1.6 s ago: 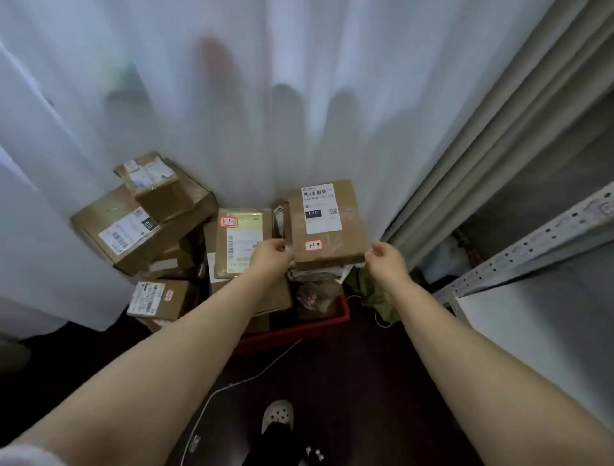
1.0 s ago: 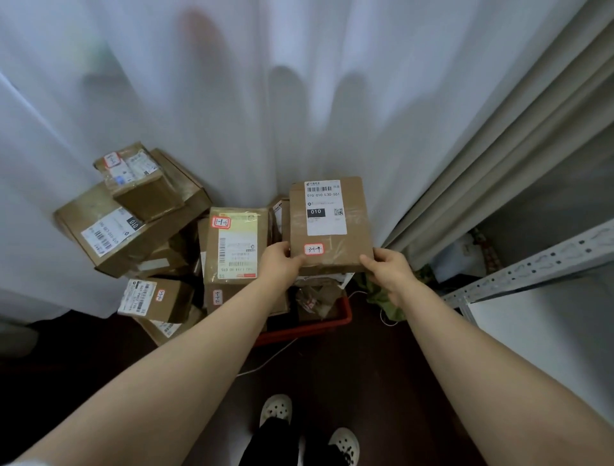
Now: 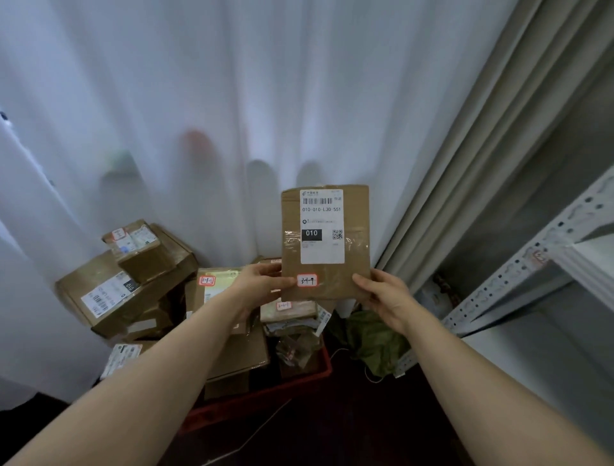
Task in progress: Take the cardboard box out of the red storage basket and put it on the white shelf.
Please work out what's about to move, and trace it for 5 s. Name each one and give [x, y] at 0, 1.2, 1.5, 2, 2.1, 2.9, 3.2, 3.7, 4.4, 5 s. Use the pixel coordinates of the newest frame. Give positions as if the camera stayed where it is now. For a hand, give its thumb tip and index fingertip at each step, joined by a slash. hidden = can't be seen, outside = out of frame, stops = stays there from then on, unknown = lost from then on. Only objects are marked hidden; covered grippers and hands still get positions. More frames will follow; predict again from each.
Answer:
cardboard box with white label and black 010 mark: [325, 241] outside hidden hidden hidden hidden hidden hidden hidden hidden
left hand: [295, 282]/[288, 269] outside unknown
right hand: [352, 278]/[353, 270] outside unknown

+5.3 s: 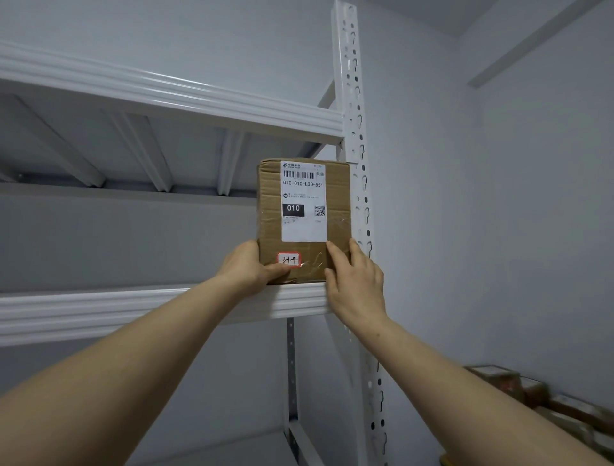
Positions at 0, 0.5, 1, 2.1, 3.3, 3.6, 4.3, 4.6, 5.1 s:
left hand: [291, 268]/[277, 253] [289, 252]/[272, 250] [286, 250]/[247, 238] [281, 262]/[271, 257] unknown
right hand: [328, 265]/[330, 236] [329, 265]/[333, 229] [327, 269]/[323, 235] [319, 284]/[310, 251] unknown

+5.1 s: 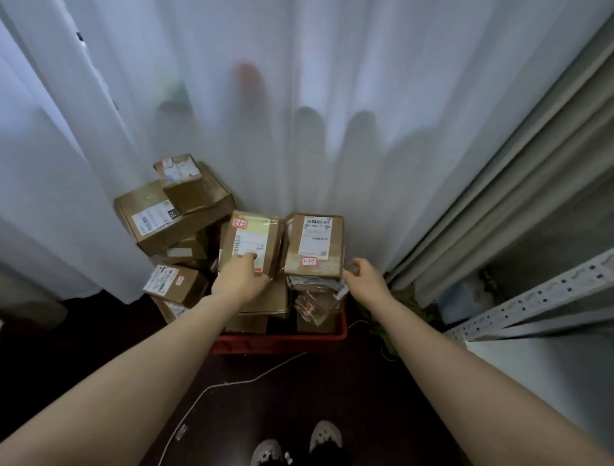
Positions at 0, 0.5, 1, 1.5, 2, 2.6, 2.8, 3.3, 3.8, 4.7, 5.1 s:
cardboard box with white 602-602-12 label: [315, 245] [314, 244] [313, 244] [326, 225] [386, 205] [608, 257] outside outside hidden hidden hidden
left hand: [265, 271]/[252, 249] [274, 264]/[253, 230] [269, 267]/[256, 236] [284, 228]/[275, 222] [358, 228]/[353, 237] [515, 296]/[523, 274] [587, 332]/[599, 306] outside unknown
right hand: [344, 269]/[352, 258] [326, 254]/[336, 257] [319, 259]/[331, 261] [332, 240]/[340, 246] [418, 234]/[409, 236] outside outside outside unknown

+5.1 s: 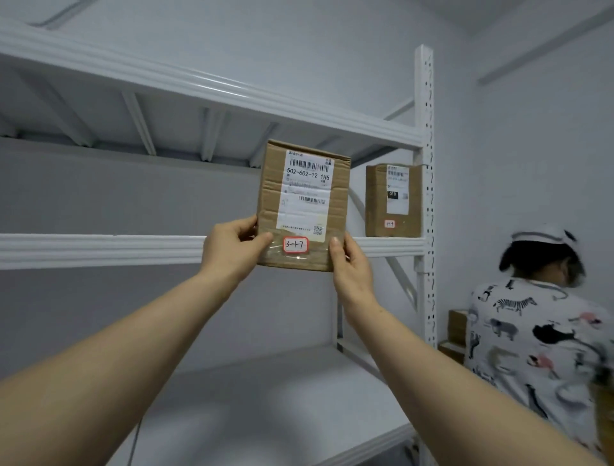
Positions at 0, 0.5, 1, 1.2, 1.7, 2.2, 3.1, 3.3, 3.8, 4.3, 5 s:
cardboard box with white 602-602-12 label: [303, 206] [314, 182] [327, 186] [323, 195] [301, 195] [290, 194] [303, 194] [311, 195] [322, 195] stops
left hand: [269, 234]/[272, 216] [286, 209]/[291, 189] [301, 214]/[302, 202] [294, 221]/[296, 212] [276, 223]/[274, 215] [261, 224]/[262, 217] [276, 224]/[272, 225] [285, 220]/[281, 223] [300, 218]/[286, 221] [300, 222]/[293, 226] [301, 223]/[280, 223]
right hand: [332, 238]/[321, 231] [342, 208]/[335, 194] [345, 206]/[338, 196] [335, 213]/[329, 209] [314, 216]/[311, 212] [299, 220]/[304, 215] [314, 221]/[315, 214] [324, 222]/[323, 215] [335, 222]/[336, 214] [336, 226]/[339, 220] [338, 221]/[347, 214]

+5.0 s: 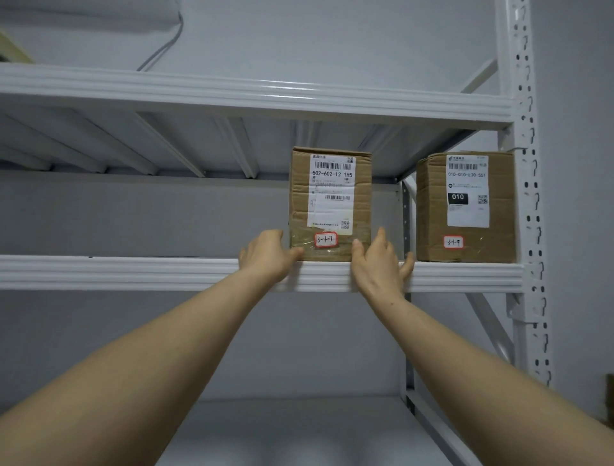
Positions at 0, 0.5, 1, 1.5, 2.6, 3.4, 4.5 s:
left hand: [304, 243]/[283, 243] [300, 248]/[298, 250] [206, 280]/[200, 249] outside unknown
right hand: [360, 239]/[380, 229] [353, 244]/[366, 236] [224, 297]/[218, 262] outside unknown

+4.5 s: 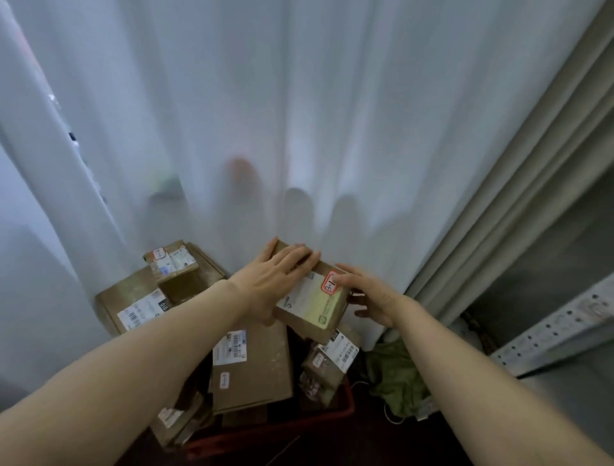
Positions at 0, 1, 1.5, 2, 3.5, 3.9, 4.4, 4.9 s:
small cardboard box with yellow-green label: [305, 293] [443, 229] outside hidden hidden hidden hidden hidden
left hand: [284, 314]/[318, 244] [429, 277]/[402, 200] outside unknown
right hand: [326, 278]/[329, 264] [524, 268]/[468, 257] outside unknown

